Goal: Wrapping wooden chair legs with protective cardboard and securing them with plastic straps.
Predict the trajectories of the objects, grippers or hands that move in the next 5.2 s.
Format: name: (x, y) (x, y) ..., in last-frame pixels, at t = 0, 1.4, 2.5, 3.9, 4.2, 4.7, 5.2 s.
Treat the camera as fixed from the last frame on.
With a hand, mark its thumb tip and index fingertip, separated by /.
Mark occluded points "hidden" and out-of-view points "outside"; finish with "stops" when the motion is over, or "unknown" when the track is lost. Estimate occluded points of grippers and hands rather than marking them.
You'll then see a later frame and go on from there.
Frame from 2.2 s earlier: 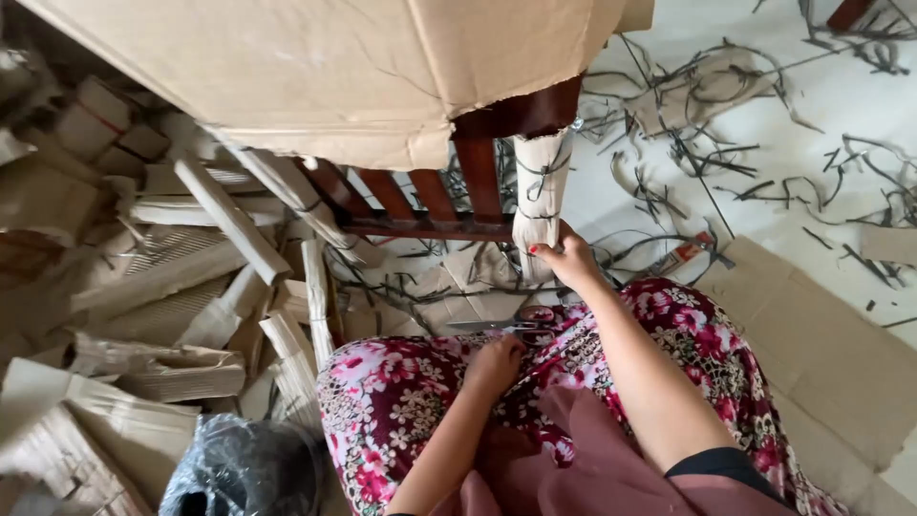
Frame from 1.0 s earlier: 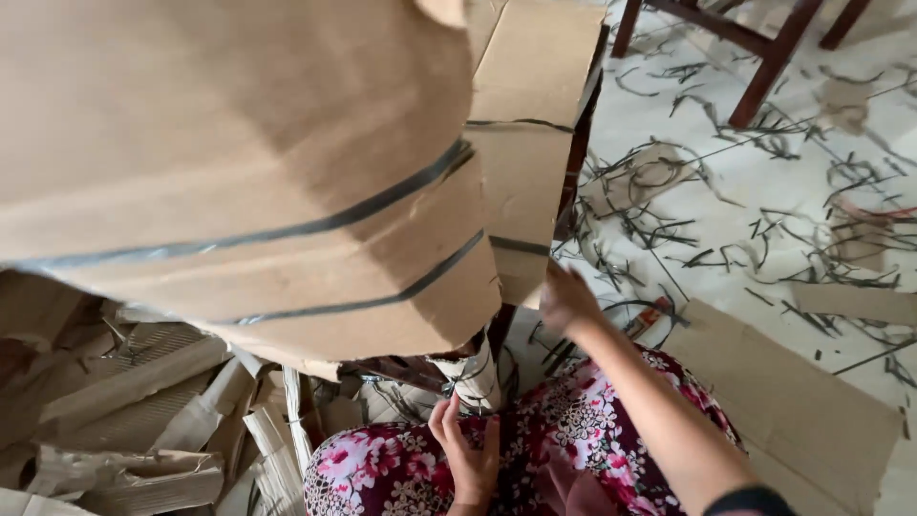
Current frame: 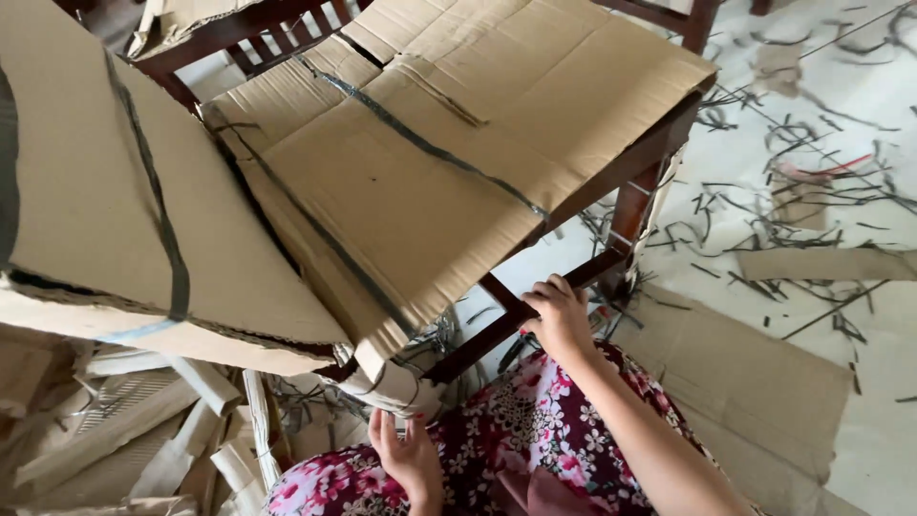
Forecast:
dark wooden chair wrapped in cardboard: (401, 215) (288, 226) (274, 285) (286, 405) stops
cardboard piece with red and yellow print: (262, 437) (262, 437) (262, 437) (289, 456) (282, 431) (419, 404) (453, 375)
left hand: (417, 417)/(393, 400) (321, 433)/(297, 418) (322, 510)/(317, 508) outside outside outside (364, 504)/(385, 515)
right hand: (523, 321)/(520, 299) (452, 384)/(448, 339) (393, 372)/(401, 361) outside/(401, 513) outside outside/(299, 491) (422, 458)/(413, 441)

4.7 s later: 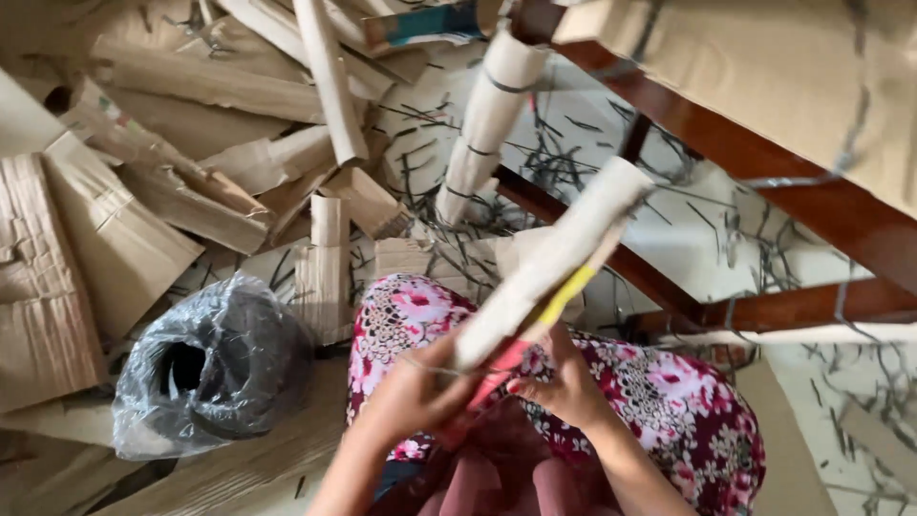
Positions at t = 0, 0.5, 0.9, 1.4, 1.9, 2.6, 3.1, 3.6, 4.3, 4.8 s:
black-handled scissors: hidden hidden hidden hidden (537, 348) (555, 366) (634, 377) (647, 361) (620, 329) (653, 338)
cardboard piece with red and yellow print: (537, 294) (665, 314) (673, 364) (645, 333) (648, 337) (817, 459) (802, 419) (789, 376) (899, 420) outside
left hand: (469, 381)/(476, 329) (541, 346)/(554, 366) (547, 352)/(537, 332) (522, 339)/(504, 319) (520, 344)/(501, 318) (563, 373)/(558, 330) (584, 354)/(586, 309) (565, 334)/(558, 315) (623, 345)/(612, 306) (630, 343)/(598, 310)
right hand: (511, 393)/(528, 299) (611, 348)/(600, 328) (537, 378)/(547, 413) (524, 402)/(525, 397) (541, 353)/(546, 369) (552, 373)/(563, 374) (610, 386)/(623, 360) (624, 394)/(618, 373) (590, 400)/(608, 348) (662, 404)/(647, 341)

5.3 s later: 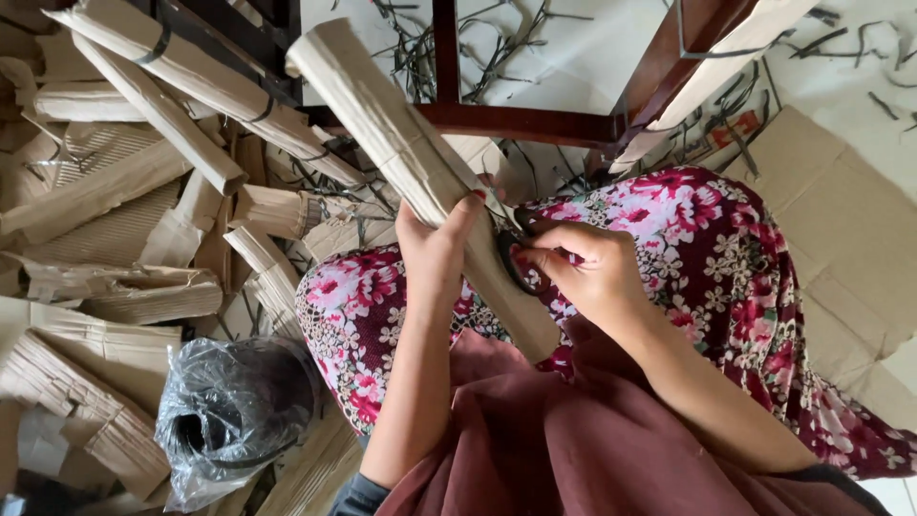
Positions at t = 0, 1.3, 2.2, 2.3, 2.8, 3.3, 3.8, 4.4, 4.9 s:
black-handled scissors: (504, 222) (520, 216) (567, 187) (566, 181) (575, 154) (587, 325) (582, 317) stops
cardboard piece with red and yellow print: (427, 193) (415, 178) (453, 167) (449, 153) (472, 153) (424, 142) (410, 134) (422, 139) (416, 144)
left hand: (484, 196)/(451, 184) (457, 198)/(438, 183) (481, 226)/(408, 184) (474, 214)/(399, 186) (496, 220)/(436, 178) (437, 179)/(398, 149) (427, 178)/(367, 155) (456, 184)/(384, 156) (448, 189)/(400, 159)
right hand: (523, 257)/(530, 249) (496, 284)/(514, 229) (533, 232)/(566, 182) (537, 231)/(570, 179) (537, 202)/(577, 150) (635, 362)/(589, 326) (629, 374)/(559, 323) (609, 369)/(552, 307) (644, 357)/(549, 314)

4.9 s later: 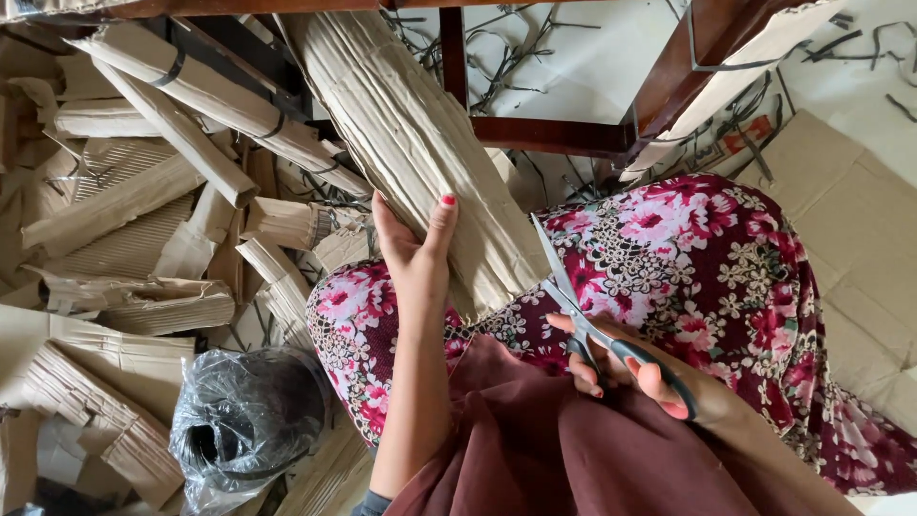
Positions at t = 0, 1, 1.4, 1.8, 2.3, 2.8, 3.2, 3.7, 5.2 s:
black-handled scissors: (585, 322) (583, 322) (585, 321) (580, 313) (580, 311) (588, 311) (595, 311) (593, 316) (607, 293)
cardboard piece with red and yellow print: (418, 158) (424, 159) (430, 159) (468, 172) (491, 183) (511, 186) (510, 182) (506, 179) (536, 204)
left hand: (450, 201)/(403, 172) (453, 205)/(386, 176) (459, 208)/(405, 176) (486, 222)/(435, 179) (509, 247)/(471, 200) (519, 239)/(488, 197) (544, 247)/(500, 202) (533, 246)/(489, 201) (566, 287)/(537, 248)
right hand: (650, 365)/(554, 322) (620, 382)/(553, 317) (612, 376)/(564, 322) (588, 380)/(562, 337) (594, 340)/(560, 312) (568, 351)/(591, 270) (652, 287)/(608, 250) (595, 385)/(618, 282) (598, 319)/(595, 230)

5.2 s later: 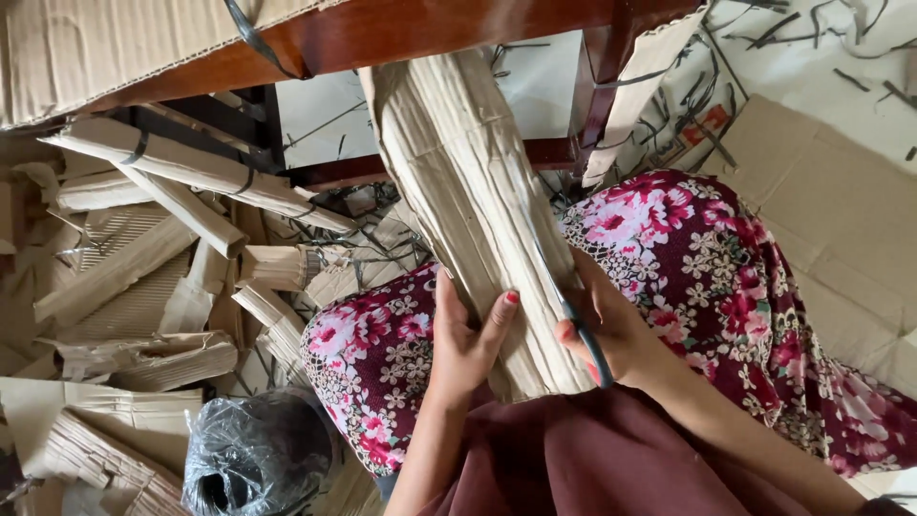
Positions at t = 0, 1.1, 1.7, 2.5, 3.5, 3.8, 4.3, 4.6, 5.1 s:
black-handled scissors: (560, 298) (549, 269) (529, 265) (520, 253) (472, 254) (464, 288) (480, 277) (466, 259) (438, 222)
cardboard piece with red and yellow print: (480, 222) (493, 260) (473, 256) (487, 282) (464, 330) (452, 362) (411, 290) (417, 190) (423, 169)
left hand: (518, 297)/(488, 263) (527, 346)/(497, 296) (512, 335)/(491, 297) (514, 371)/(497, 316) (484, 408)/(470, 345) (468, 433)/(447, 381) (431, 332)/(406, 298) (465, 234)/(448, 219) (485, 217)/(475, 194)
right hand: (550, 325)/(545, 238) (553, 307)/(537, 232) (531, 306)/(526, 233) (527, 274)/(512, 203) (474, 276)/(470, 216) (474, 285)/(477, 317) (489, 302)/(467, 255) (510, 295)/(504, 286) (465, 192)/(448, 154)

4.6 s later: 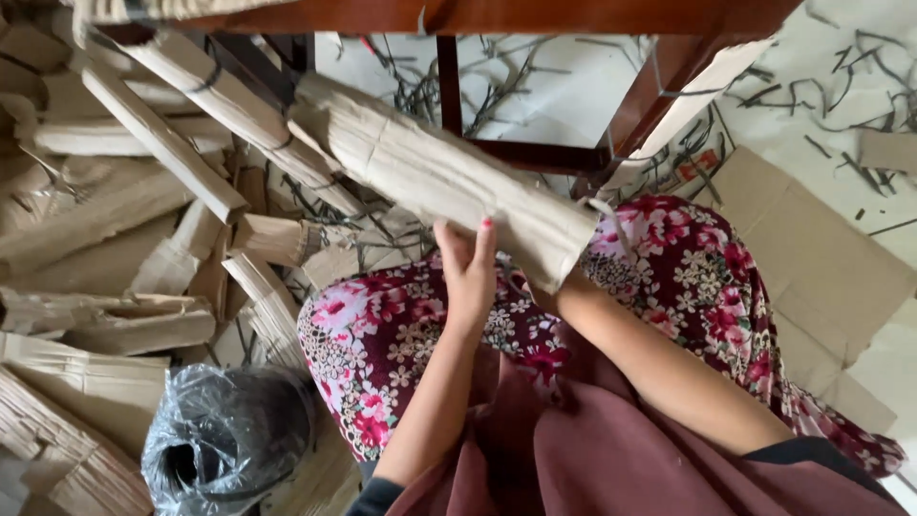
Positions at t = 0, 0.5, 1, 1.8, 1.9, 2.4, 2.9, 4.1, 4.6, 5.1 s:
black-handled scissors: (488, 249) (474, 206) (474, 206) (474, 206) (474, 206) (474, 206) hidden hidden hidden hidden
cardboard piece with red and yellow print: (444, 179) (445, 160) (456, 137) (479, 151) (482, 160) stops
short black plastic strap: hidden hidden hidden hidden hidden hidden (528, 219) (530, 175) (512, 180) (513, 201)
left hand: (486, 226)/(468, 211) (499, 217)/(491, 194) (423, 175)/(413, 108) (437, 202)/(414, 147) (438, 239)/(430, 200) (499, 316)/(486, 308) (499, 313)/(489, 309) (511, 244)/(521, 242) (500, 224)/(495, 213) (515, 212)/(507, 206)
right hand: (519, 291)/(512, 283) (487, 188)/(478, 150) (514, 154)/(481, 131) (538, 162)/(532, 117) (522, 178)/(524, 115) (490, 252)/(461, 224) (485, 259)/(489, 239) (511, 187)/(522, 177) (504, 165)/(516, 175) (523, 222)/(524, 216)

